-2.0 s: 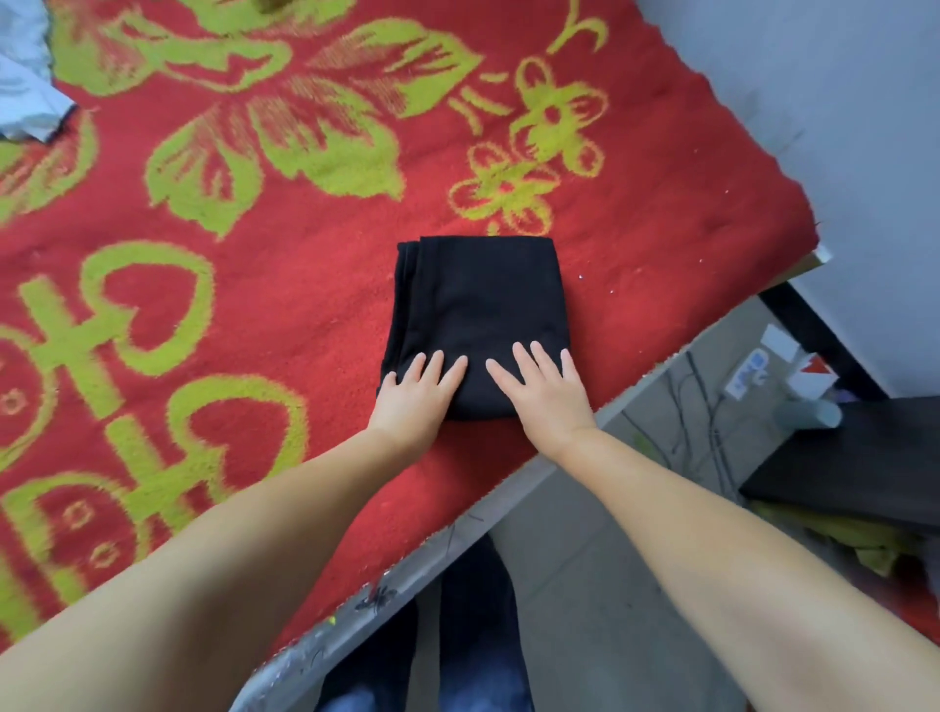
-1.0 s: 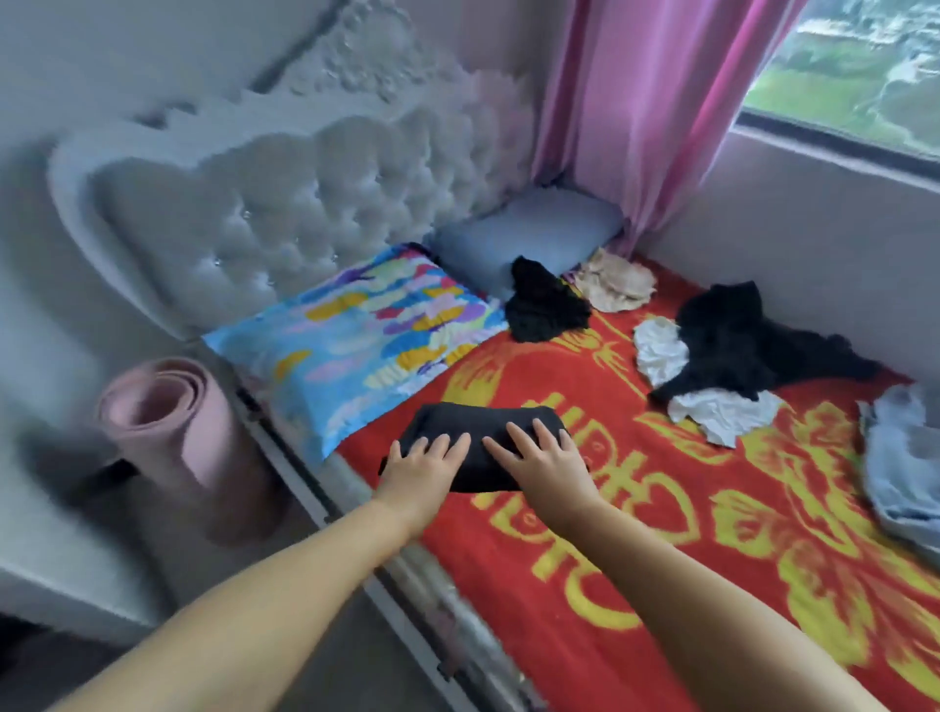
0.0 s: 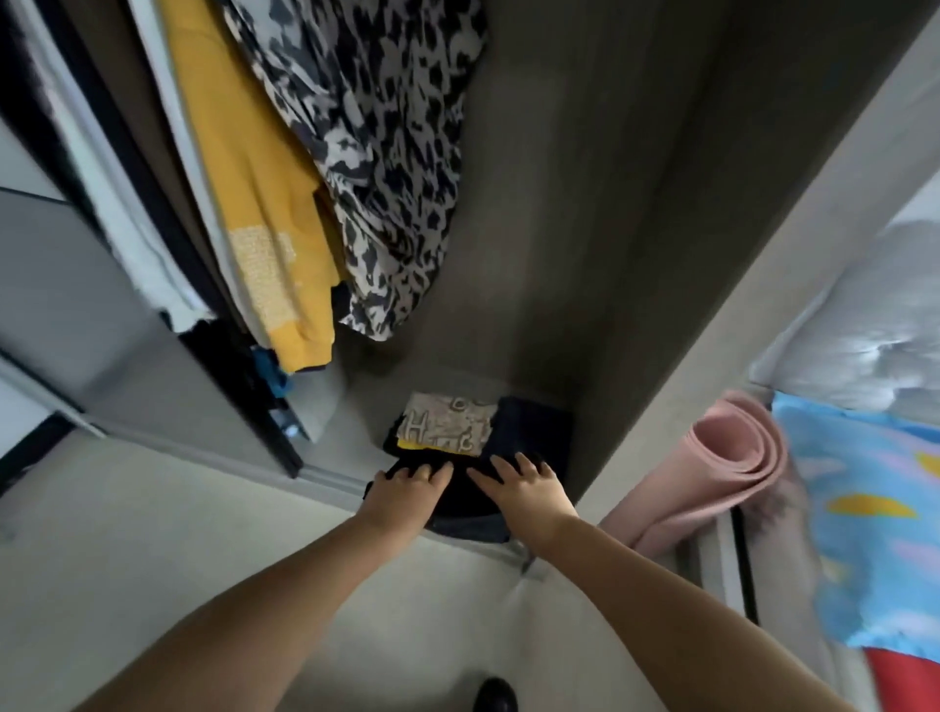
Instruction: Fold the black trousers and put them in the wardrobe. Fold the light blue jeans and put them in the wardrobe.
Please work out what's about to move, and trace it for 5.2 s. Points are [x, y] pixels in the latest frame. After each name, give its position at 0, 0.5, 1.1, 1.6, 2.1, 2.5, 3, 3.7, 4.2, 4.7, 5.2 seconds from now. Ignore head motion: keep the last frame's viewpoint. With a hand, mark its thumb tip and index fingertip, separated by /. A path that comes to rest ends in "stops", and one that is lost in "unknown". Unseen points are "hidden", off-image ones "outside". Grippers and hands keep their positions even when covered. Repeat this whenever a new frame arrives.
folded black trousers: [463, 496] [428, 420] [488, 399] [517, 426] [520, 446] [520, 446] [520, 446] [520, 446] hidden hidden hidden
left hand: [416, 495]/[446, 451] [400, 432]/[432, 411] [476, 394]/[498, 370] [507, 432]/[526, 416] [502, 471]/[517, 452] [514, 407]/[517, 399] [545, 295]/[541, 295] [586, 451]/[583, 445] outside outside unknown
right hand: [512, 508]/[472, 455] [472, 451]/[449, 416] [521, 401]/[511, 377] [549, 443]/[538, 418] [539, 489]/[529, 456] [542, 421]/[547, 407] [551, 308]/[567, 300] [628, 496]/[636, 507] outside outside unknown

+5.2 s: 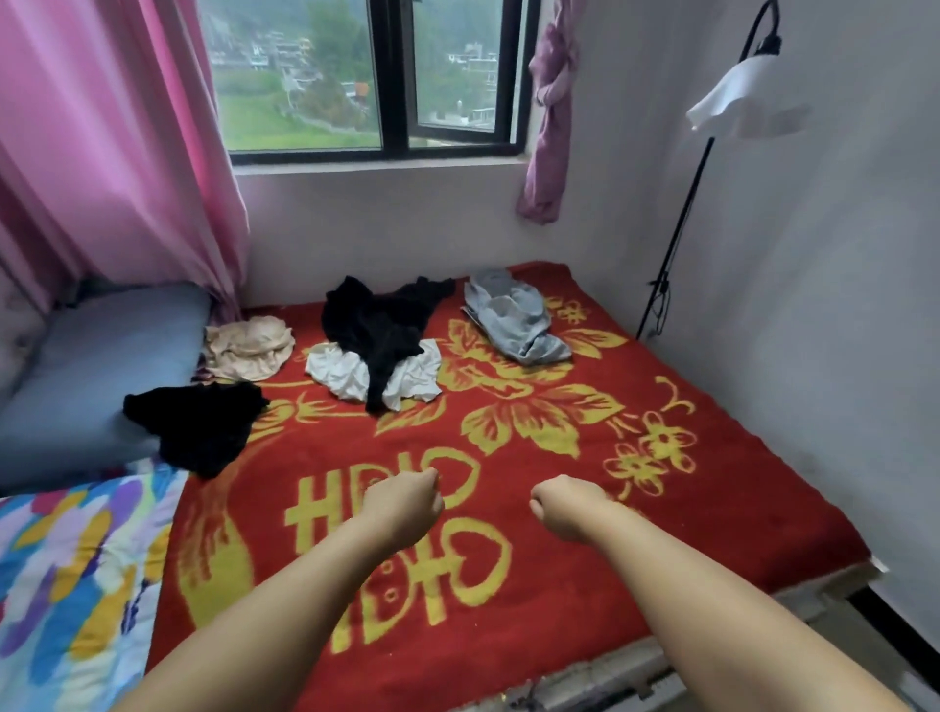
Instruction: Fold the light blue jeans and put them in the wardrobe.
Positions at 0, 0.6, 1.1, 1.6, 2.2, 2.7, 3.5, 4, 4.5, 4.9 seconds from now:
light blue denim garment: [513, 316] [513, 316] [513, 316] [519, 332] [529, 378] [544, 365] [539, 325] [514, 373] [523, 352] [520, 323]
left hand: [438, 482]/[429, 488] [549, 420]/[542, 427] [535, 398]/[531, 385] [526, 366]/[520, 365] [539, 453]/[541, 451] [551, 420]/[534, 437] [489, 247]/[488, 255] [479, 233]/[493, 235] [507, 201]/[495, 200] [497, 135]/[478, 142]
right hand: [533, 494]/[540, 506] [603, 421]/[604, 431] [563, 425]/[560, 413] [563, 429]/[560, 414] [570, 435]/[570, 424] [561, 432]/[544, 408] [557, 165]/[549, 169] [585, 286]/[577, 297] [584, 215]/[576, 202] [625, 128]/[631, 126]

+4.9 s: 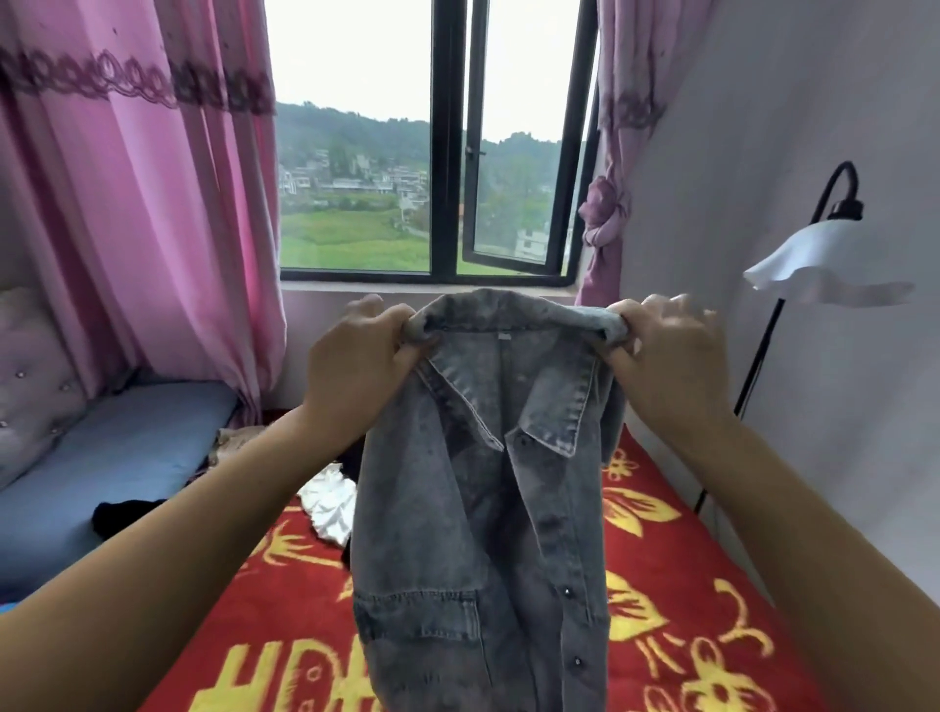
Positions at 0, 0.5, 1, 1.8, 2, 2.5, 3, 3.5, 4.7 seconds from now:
light blue denim garment: [485, 529] [474, 523] [469, 572] [491, 546] [480, 535] [507, 502] [538, 551] [481, 538] outside
left hand: [427, 325]/[405, 329] [433, 352]/[406, 351] [473, 416]/[445, 405] [449, 398]/[438, 400] [477, 373]/[494, 367] [492, 330]/[502, 340] [478, 388]/[493, 365] [428, 339]/[441, 328] outside
right hand: [602, 330]/[616, 324] [563, 376]/[559, 363] [560, 440]/[586, 442] [546, 389]/[560, 399] [510, 351]/[507, 370] [517, 371]/[485, 333] [522, 406]/[489, 394] [554, 416]/[552, 422] outside

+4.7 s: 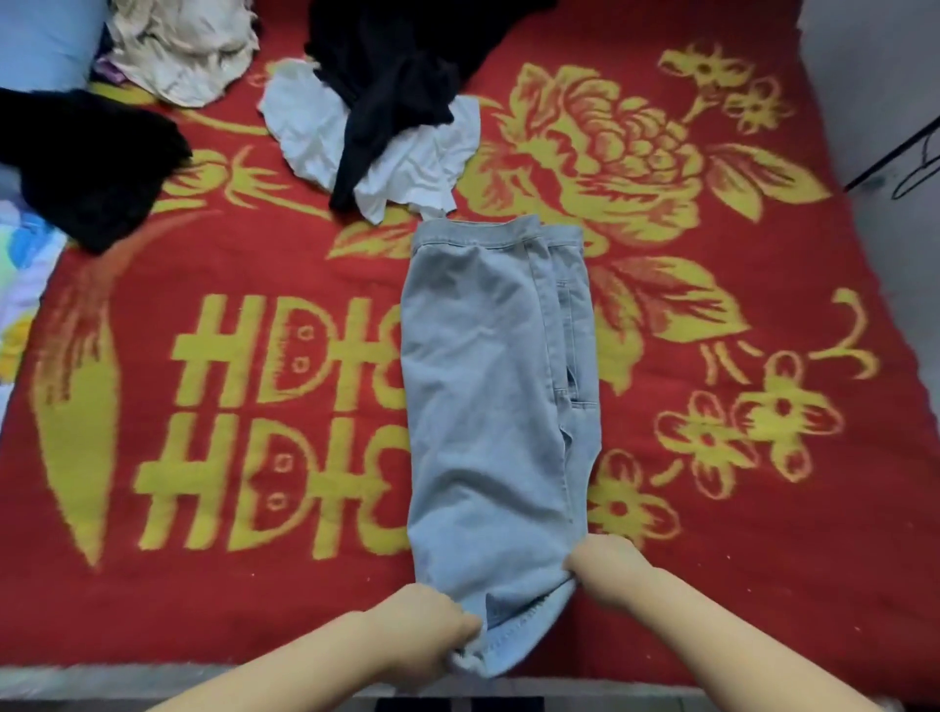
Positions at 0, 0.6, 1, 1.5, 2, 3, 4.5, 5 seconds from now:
light blue denim garment: [496, 433] [500, 363] [500, 363] [501, 367] [499, 431] [495, 421] [504, 422] [505, 410]
left hand: [447, 644]/[455, 638] [479, 449]/[470, 403] [485, 446]/[482, 403] [434, 500]/[462, 449] [429, 478]/[448, 481] [428, 425]/[394, 409] [428, 360]/[431, 360] [474, 403]/[468, 362]
right hand: [589, 564]/[581, 571] [515, 446]/[508, 407] [518, 451]/[515, 419] [555, 501]/[530, 463] [579, 483]/[571, 486] [538, 408]/[545, 384] [557, 383]/[548, 374] [557, 415]/[561, 386]

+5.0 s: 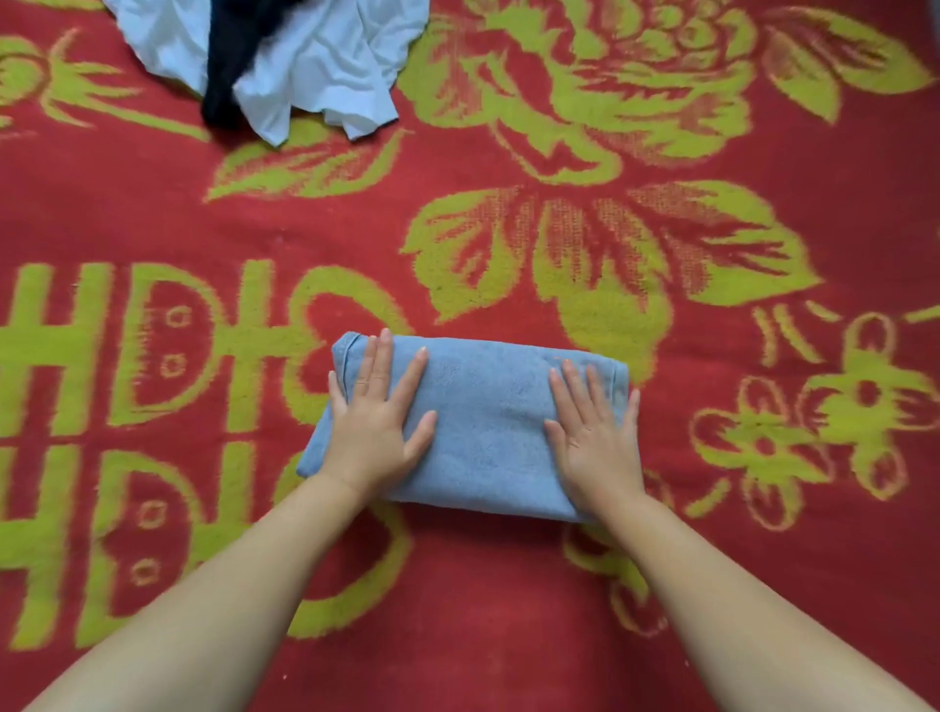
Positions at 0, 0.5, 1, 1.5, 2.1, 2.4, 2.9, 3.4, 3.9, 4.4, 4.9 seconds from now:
light blue denim garment: [477, 426] [477, 426] [477, 426] [470, 399] outside hidden hidden hidden hidden hidden hidden
left hand: [431, 411]/[420, 350] [440, 405]/[424, 342] [417, 508]/[452, 439] [405, 448]/[441, 370] outside unknown
right hand: [552, 420]/[557, 376] [501, 410]/[512, 354] [506, 529]/[494, 446] [519, 427]/[472, 378] [281, 347]/[33, 213] unknown

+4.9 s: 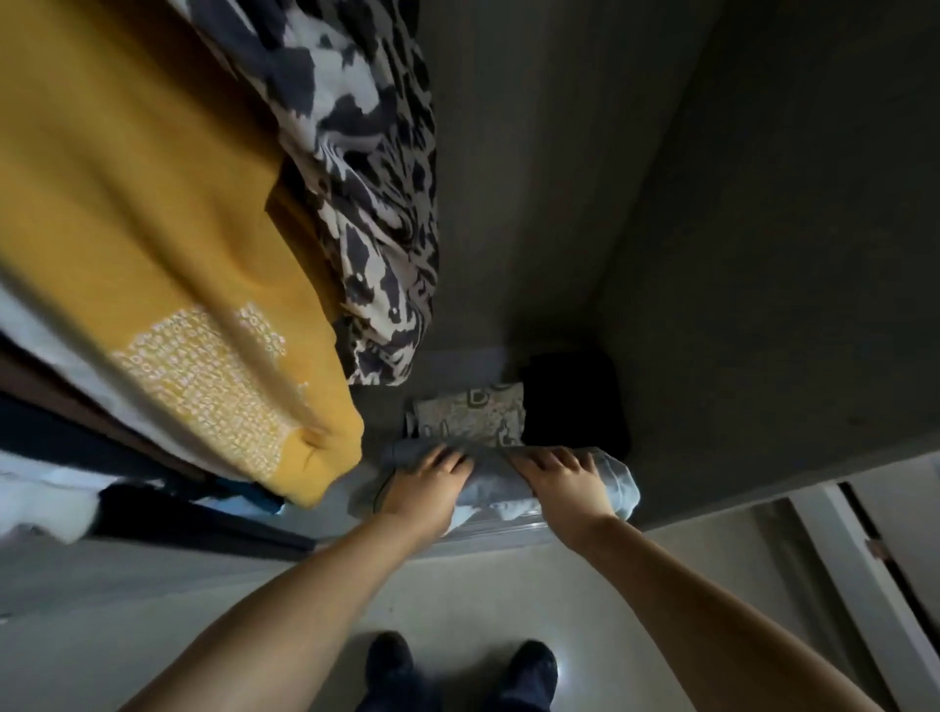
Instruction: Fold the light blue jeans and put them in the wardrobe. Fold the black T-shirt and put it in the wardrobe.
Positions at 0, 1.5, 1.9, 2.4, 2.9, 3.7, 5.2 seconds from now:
light blue denim garment: [499, 482] [469, 413] [474, 413] [474, 413] [474, 413] hidden hidden
left hand: [442, 489]/[467, 452] [465, 435]/[463, 410] [476, 413]/[476, 419] [522, 315]/[518, 328] [730, 340]/[716, 356] unknown
right hand: [545, 504]/[512, 462] [486, 433]/[486, 410] [522, 420]/[524, 421] [600, 375]/[600, 389] [842, 427]/[829, 461] unknown

